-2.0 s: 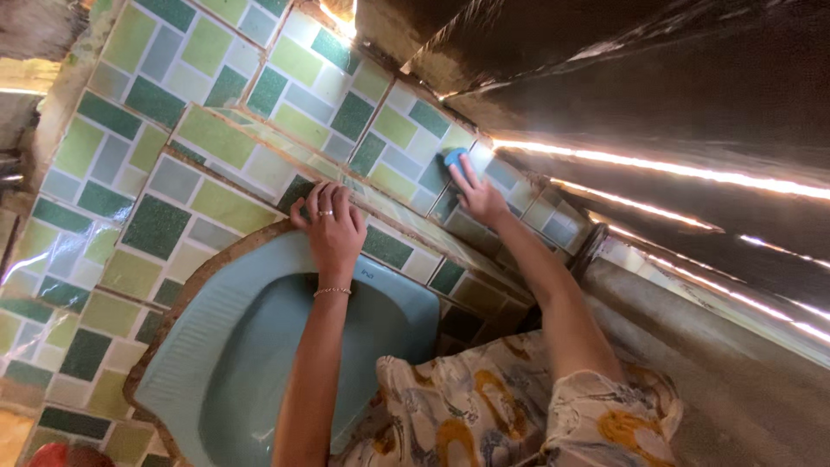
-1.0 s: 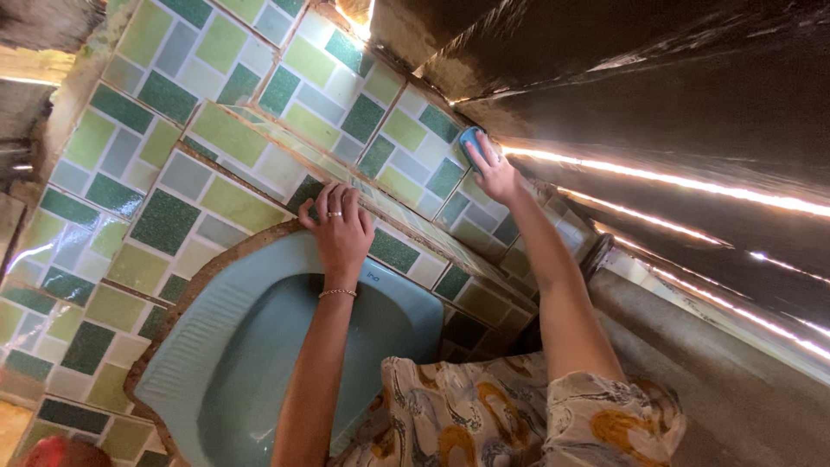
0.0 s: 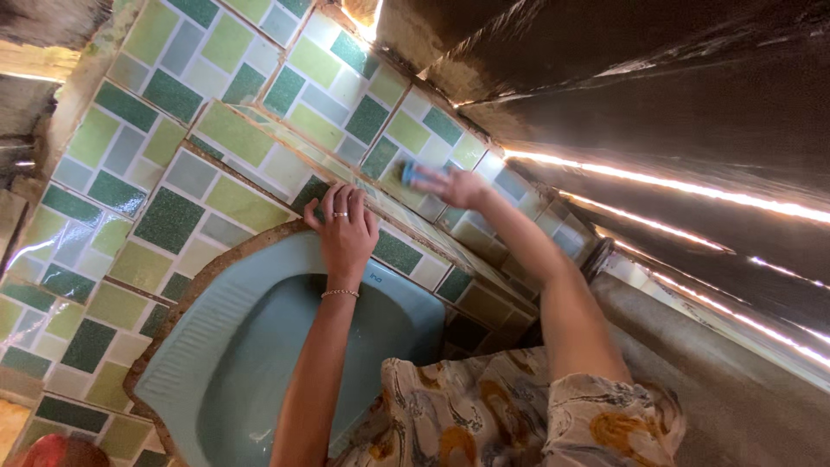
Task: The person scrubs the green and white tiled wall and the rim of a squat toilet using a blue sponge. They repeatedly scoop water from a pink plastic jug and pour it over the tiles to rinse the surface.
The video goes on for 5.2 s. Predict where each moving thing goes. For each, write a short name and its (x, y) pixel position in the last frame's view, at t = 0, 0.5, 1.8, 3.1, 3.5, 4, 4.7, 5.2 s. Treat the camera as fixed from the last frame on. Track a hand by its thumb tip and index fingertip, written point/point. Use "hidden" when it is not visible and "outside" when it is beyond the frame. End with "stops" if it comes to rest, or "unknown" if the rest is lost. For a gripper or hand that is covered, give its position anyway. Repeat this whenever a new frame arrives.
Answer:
blue scrubbing sponge: (418, 175) (405, 184) (471, 202) (367, 157) (436, 204) (368, 170) (362, 176) (362, 182)
right hand: (444, 193)/(413, 181) (421, 205)/(391, 191) (477, 216)/(451, 199) (388, 187)/(361, 168) (454, 219)/(425, 209) (367, 158)/(355, 155) (359, 170)/(355, 168) (356, 162)/(347, 164)

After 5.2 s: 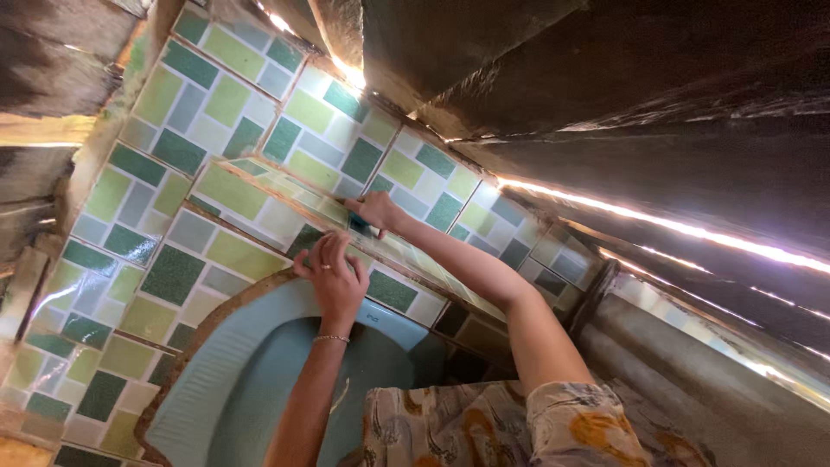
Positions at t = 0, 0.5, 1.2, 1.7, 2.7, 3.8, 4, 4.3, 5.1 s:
blue scrubbing sponge: (361, 223) (366, 226) (363, 220) (363, 231) (362, 229) (370, 226) (373, 216) (387, 245) (392, 241)
right hand: (353, 205)/(345, 207) (361, 218)/(370, 226) (366, 216)/(360, 214) (370, 233)/(365, 225) (362, 224)/(358, 218) (367, 223)/(373, 219) (367, 217)/(376, 215) (389, 256)/(387, 240) (391, 238)/(393, 237)

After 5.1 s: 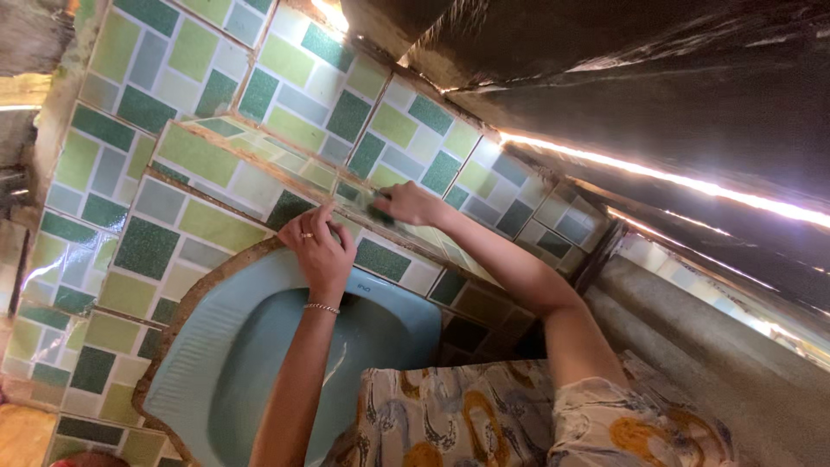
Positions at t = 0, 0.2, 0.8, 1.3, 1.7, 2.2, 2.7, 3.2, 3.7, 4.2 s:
blue scrubbing sponge: (383, 208) (387, 201) (390, 200) (380, 204) (406, 220) (401, 209) (405, 206) (406, 219) (414, 218) (416, 223)
right hand: (381, 204)/(383, 204) (385, 201)/(386, 199) (388, 194)/(388, 193) (380, 198)/(385, 198) (408, 229)/(410, 218) (398, 202)/(404, 197) (403, 209)/(404, 206) (405, 219)/(403, 217) (416, 227)/(415, 224) (414, 218)/(418, 216)

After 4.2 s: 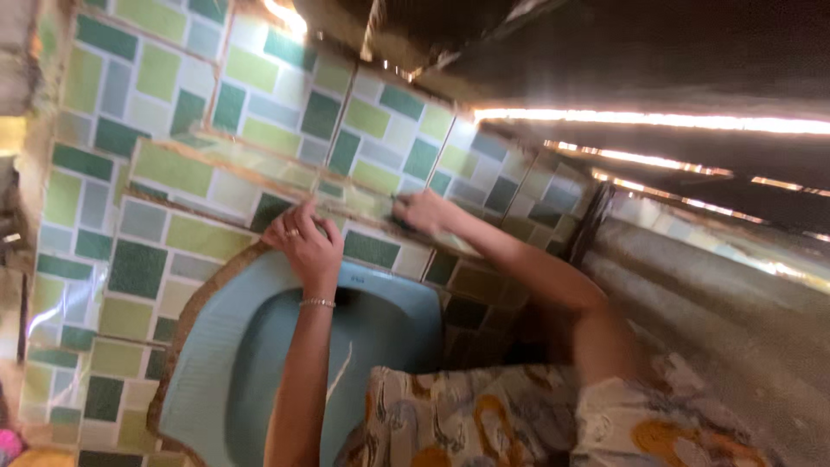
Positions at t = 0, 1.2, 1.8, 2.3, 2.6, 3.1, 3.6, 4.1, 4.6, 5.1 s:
blue scrubbing sponge: (403, 214) (411, 205) (416, 207) (435, 226) (405, 202) (448, 225) (406, 209) (456, 224) (474, 228) (461, 216)
left hand: (314, 211)/(311, 197) (310, 216)/(308, 202) (312, 215)/(310, 201) (312, 211)/(311, 199) (314, 212)/(313, 200) (315, 212)/(314, 200) (320, 216)/(319, 203) (323, 216)/(321, 203) (339, 220)/(335, 209) (431, 235)/(433, 219)
right hand: (401, 209)/(405, 207) (402, 199)/(408, 206) (410, 199)/(409, 203) (436, 216)/(427, 211) (406, 200)/(402, 190) (456, 230)/(440, 206) (419, 212)/(407, 193) (462, 224)/(451, 207) (476, 221)/(465, 208) (481, 239)/(452, 214)

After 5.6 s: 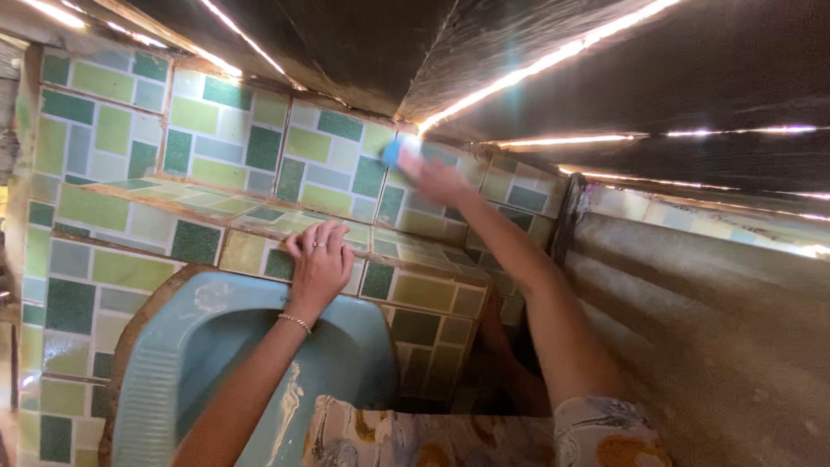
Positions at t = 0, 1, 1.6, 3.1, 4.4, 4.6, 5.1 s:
blue scrubbing sponge: (401, 153) (397, 196) (470, 163) (426, 168) (466, 205) (398, 206) (463, 227)
right hand: (420, 191)/(400, 165) (434, 209)/(400, 198) (487, 197)/(472, 166) (450, 184)/(421, 171) (492, 216)/(460, 209) (433, 208)/(403, 212) (485, 232)/(464, 228)

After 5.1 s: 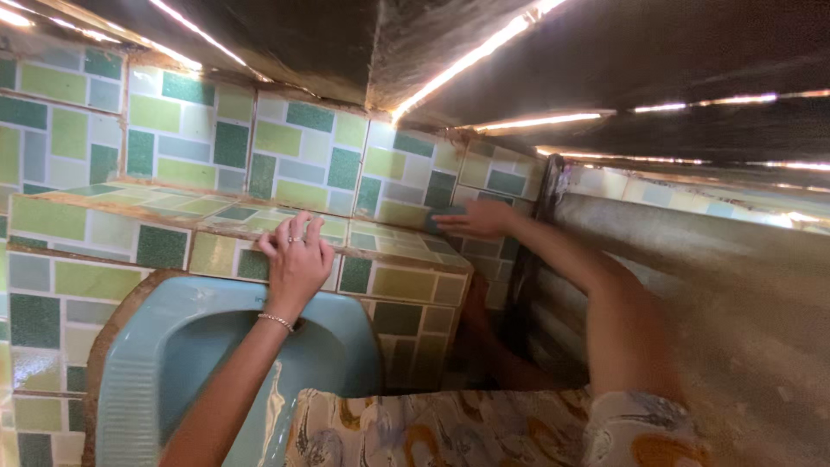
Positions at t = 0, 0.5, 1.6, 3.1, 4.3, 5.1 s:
blue scrubbing sponge: (445, 221) (381, 191) (441, 147) (464, 232) (439, 251) (424, 245)
right hand: (466, 225)/(445, 222) (415, 202)/(380, 196) (450, 180)/(444, 143) (465, 225)/(458, 218) (447, 253)/(443, 240) (425, 242)/(432, 242)

